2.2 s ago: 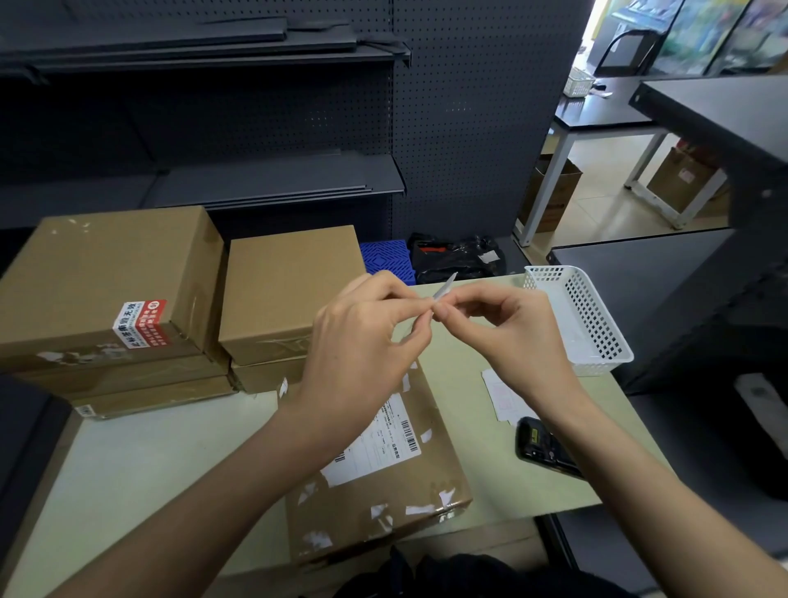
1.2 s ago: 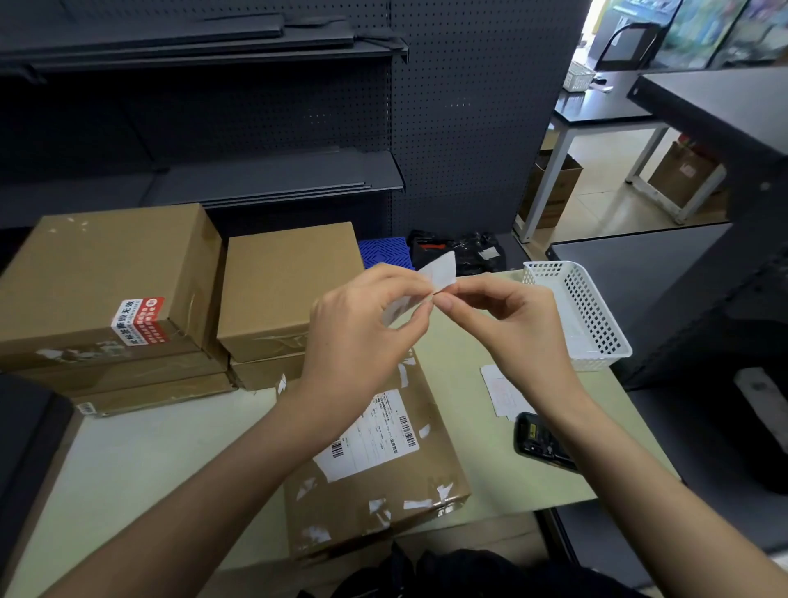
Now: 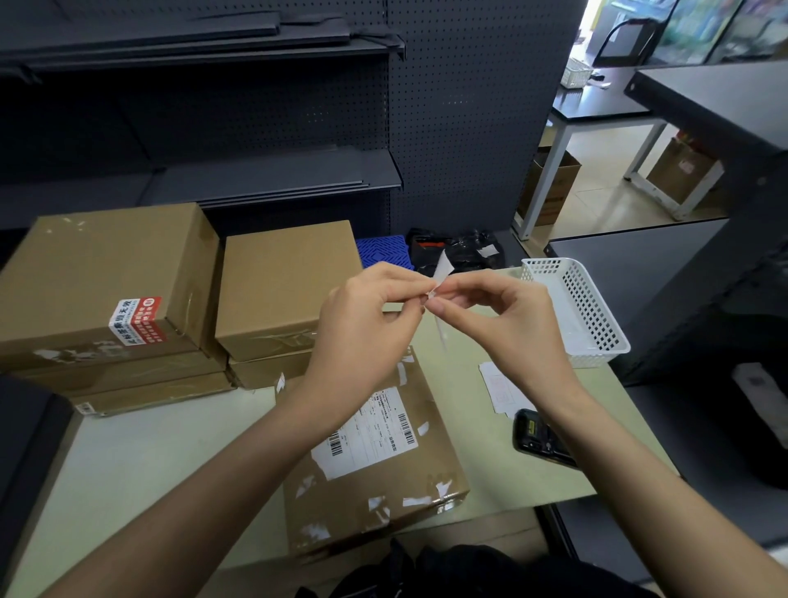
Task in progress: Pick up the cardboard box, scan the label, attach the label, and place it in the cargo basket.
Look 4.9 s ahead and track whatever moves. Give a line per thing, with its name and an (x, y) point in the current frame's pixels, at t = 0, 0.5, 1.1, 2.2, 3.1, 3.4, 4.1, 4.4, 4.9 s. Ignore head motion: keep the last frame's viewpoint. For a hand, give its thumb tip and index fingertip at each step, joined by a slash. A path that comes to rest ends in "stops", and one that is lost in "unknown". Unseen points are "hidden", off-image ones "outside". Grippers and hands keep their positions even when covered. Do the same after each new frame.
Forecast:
white label with red stamp: (440, 286) (413, 316) (404, 324) (408, 332) (578, 390) (570, 397) (575, 384) (566, 398) (566, 398)
white label with red stamp: (502, 387) (502, 387) (502, 387) (502, 387) (502, 387) (502, 385) (492, 357) (479, 364) (408, 340)
left hand: (420, 294)/(436, 281) (439, 288)/(436, 258) (425, 274)/(423, 281) (418, 277)/(416, 286) (490, 371)/(487, 368) (492, 372)/(481, 366) (479, 345)/(478, 348) (469, 344)/(468, 347) (416, 314)/(416, 316)
right hand: (428, 303)/(433, 287) (433, 310)/(438, 306) (447, 306)/(434, 306) (440, 328)/(434, 337) (594, 391)/(590, 393) (586, 395)/(581, 398) (568, 365)/(569, 372) (500, 335)/(501, 334) (443, 335)/(441, 334)

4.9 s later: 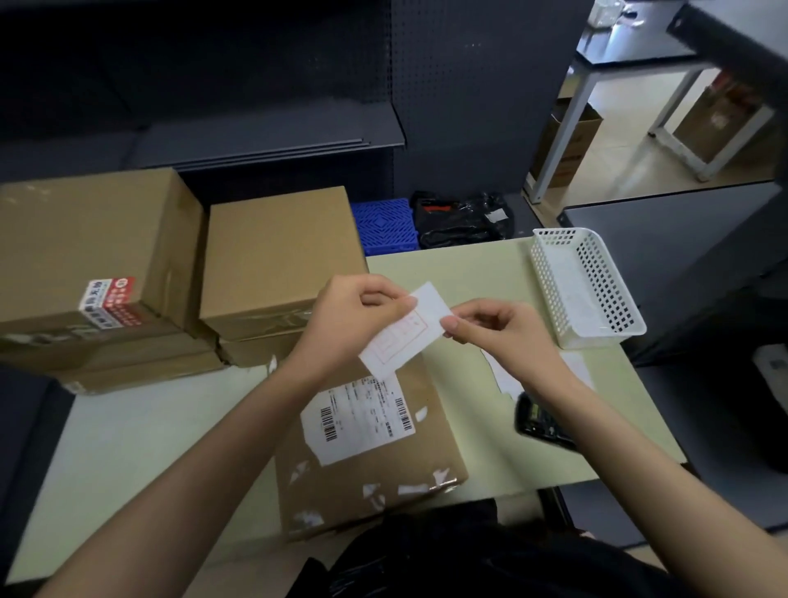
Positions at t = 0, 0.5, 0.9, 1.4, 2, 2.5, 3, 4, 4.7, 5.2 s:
white label with red stamp: (404, 330) (387, 363) (387, 364) (402, 335) (428, 349) (450, 303) (452, 315) (431, 351) (454, 312) (520, 299)
translucent label backing paper: hidden hidden hidden hidden hidden hidden hidden hidden (507, 327) (595, 315)
left hand: (413, 302)/(413, 303) (408, 341)/(408, 338) (410, 342)/(408, 340) (402, 307)/(388, 303) (423, 344)/(433, 342) (426, 342)/(444, 332) (431, 343)/(437, 345) (425, 341)/(423, 353) (415, 299)/(422, 302) (494, 277)/(495, 275)
right hand: (443, 325)/(441, 324) (438, 330)/(432, 335) (435, 332)/(431, 335) (425, 322)/(425, 326) (430, 350)/(425, 352) (436, 344)/(438, 343) (436, 351)/(431, 351) (437, 348)/(432, 346) (544, 347)/(543, 350) (623, 311)/(620, 316)

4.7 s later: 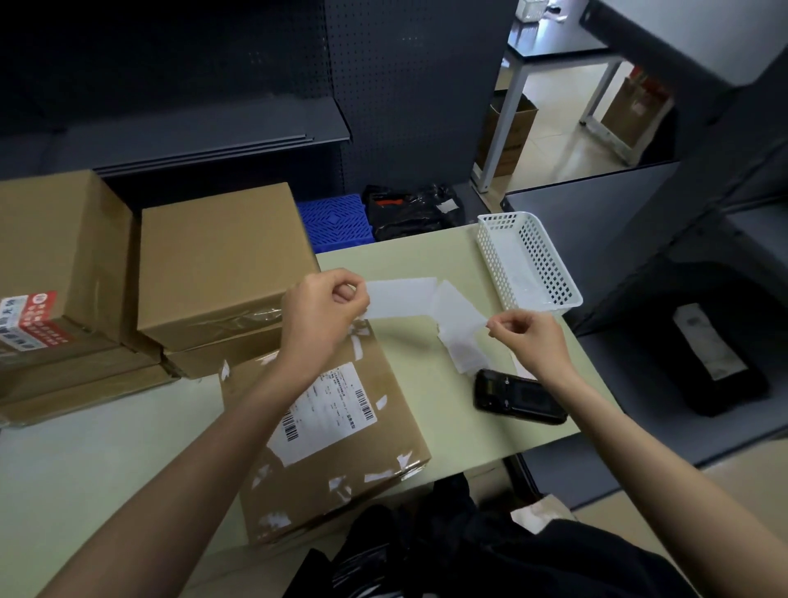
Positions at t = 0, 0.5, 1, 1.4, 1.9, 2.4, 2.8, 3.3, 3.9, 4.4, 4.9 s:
cardboard box with torn label scraps: (323, 429) (323, 429) (323, 429) (323, 429) (323, 429) (323, 429) (323, 429) (323, 429) (323, 429) (325, 430) (199, 492)
white label with red stamp: (399, 298) (462, 281) (457, 277) (398, 303) (321, 339) (301, 356) (302, 355) (301, 357) (301, 356) (300, 365) (125, 419)
translucent label backing paper: (457, 311) (535, 291) (534, 296) (534, 296) (534, 296) (534, 296) (534, 296) (534, 296) (534, 296) (534, 296) hidden
left hand: (360, 289)/(368, 292) (436, 262)/(437, 261) (425, 264)/(424, 260) (362, 308)/(362, 309) (284, 344)/(285, 345) (266, 356)/(268, 362) (271, 358)/(267, 368) (271, 379)/(265, 356) (252, 387)/(241, 363) (242, 458)/(234, 444) outside/(44, 586)
right hand: (490, 325)/(488, 328) (558, 285)/(555, 290) (541, 268)/(556, 274) (443, 274)/(438, 294) (348, 319)/(351, 322) (325, 335)/(331, 342) (325, 338)/(333, 343) (329, 354)/(325, 337) (343, 350)/(341, 329) (394, 380)/(385, 380) (285, 392)/(271, 385)

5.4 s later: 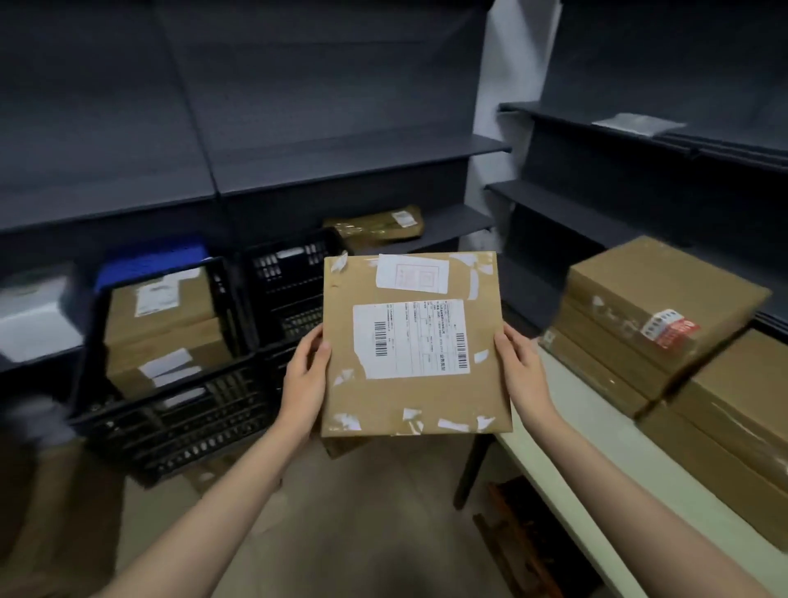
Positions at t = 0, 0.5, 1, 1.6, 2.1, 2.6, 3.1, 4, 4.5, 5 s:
cardboard box with torn label scraps: (414, 345) (207, 338) (166, 304) (146, 307) (138, 322) (144, 337) (165, 364) hidden hidden hidden
white label with red stamp: (412, 274) (200, 276) (156, 255) (132, 271) (135, 293) (152, 338) (170, 385) hidden hidden hidden
left hand: (324, 339)/(323, 321) (115, 349)/(114, 335) (88, 318)/(84, 309) (72, 296)/(47, 278) (88, 289)/(106, 288) (115, 341)/(121, 319) (135, 387)/(136, 357) (299, 302)/(305, 298) (499, 326)/(508, 317) (596, 292)/(598, 289)
right hand: (498, 330)/(493, 320) (277, 312)/(288, 302) (220, 285)/(233, 275) (194, 295)/(210, 281) (187, 313)/(208, 298) (182, 318)/(200, 291) (198, 367)/(207, 337) (331, 316)/(333, 310) (541, 369)/(542, 359) (673, 348)/(686, 349)

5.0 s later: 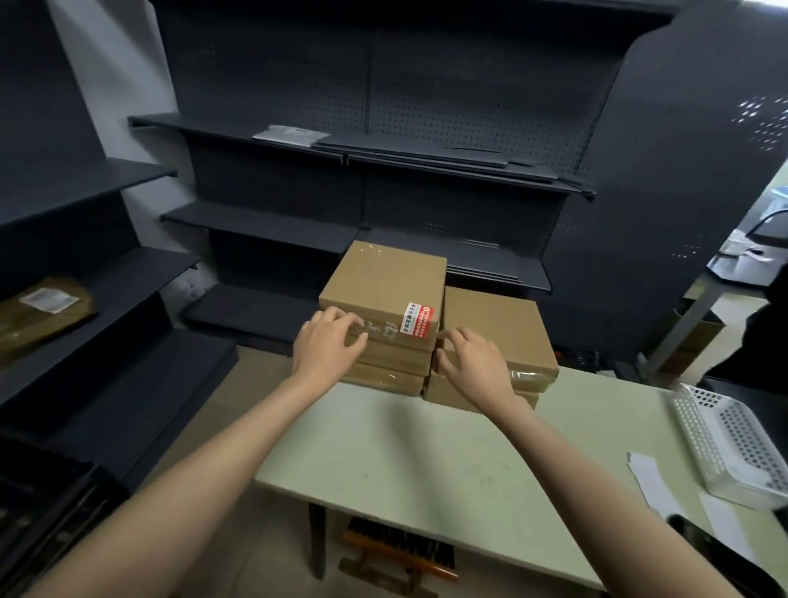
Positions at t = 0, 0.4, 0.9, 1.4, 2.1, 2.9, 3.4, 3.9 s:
cardboard box with red and white sticker: (385, 290) (387, 285) (400, 280) (486, 356) (516, 472) (509, 443) (553, 477) (559, 490)
left hand: (363, 329)/(361, 324) (346, 288)/(333, 274) (356, 273)/(348, 262) (419, 349)/(413, 337) (471, 462)/(454, 435) (530, 452)/(499, 399) (494, 461)/(470, 439) (499, 464)/(484, 460)
right hand: (439, 348)/(443, 342) (427, 302)/(443, 294) (442, 305)/(463, 295) (546, 393)/(563, 370) (583, 528)/(581, 506) (523, 416)/(545, 394) (624, 466)/(624, 460) (625, 506)/(633, 487)

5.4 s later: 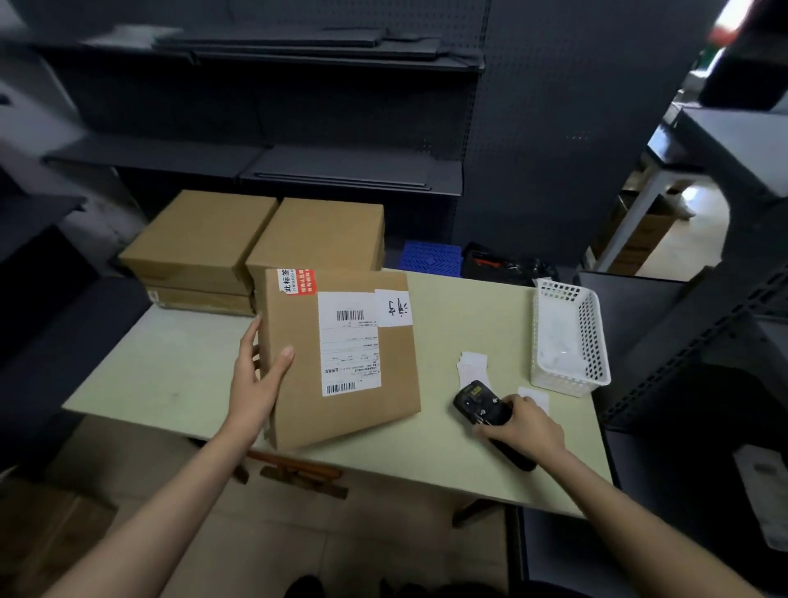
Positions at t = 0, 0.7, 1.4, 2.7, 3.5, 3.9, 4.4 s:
cardboard box with red and white sticker: (341, 355) (348, 347) (359, 379) (366, 375) (351, 368) stops
black handheld barcode scanner: (495, 424) (448, 377) (491, 443) stops
white label with red stamp: (473, 370) (473, 370) (473, 370) (483, 372) (410, 328) (407, 329) (413, 334)
left hand: (292, 347)/(264, 314) (304, 342)/(273, 303) (302, 360)/(290, 335) (322, 350)/(311, 328) (396, 295)/(397, 298) (393, 302)/(394, 302) (385, 308)/(387, 308)
right hand: (470, 428)/(498, 411) (422, 379)/(446, 371) (470, 460)/(493, 426) (494, 379)/(495, 397) (422, 336)/(424, 345) (417, 306)/(413, 312) (420, 308)/(416, 317)

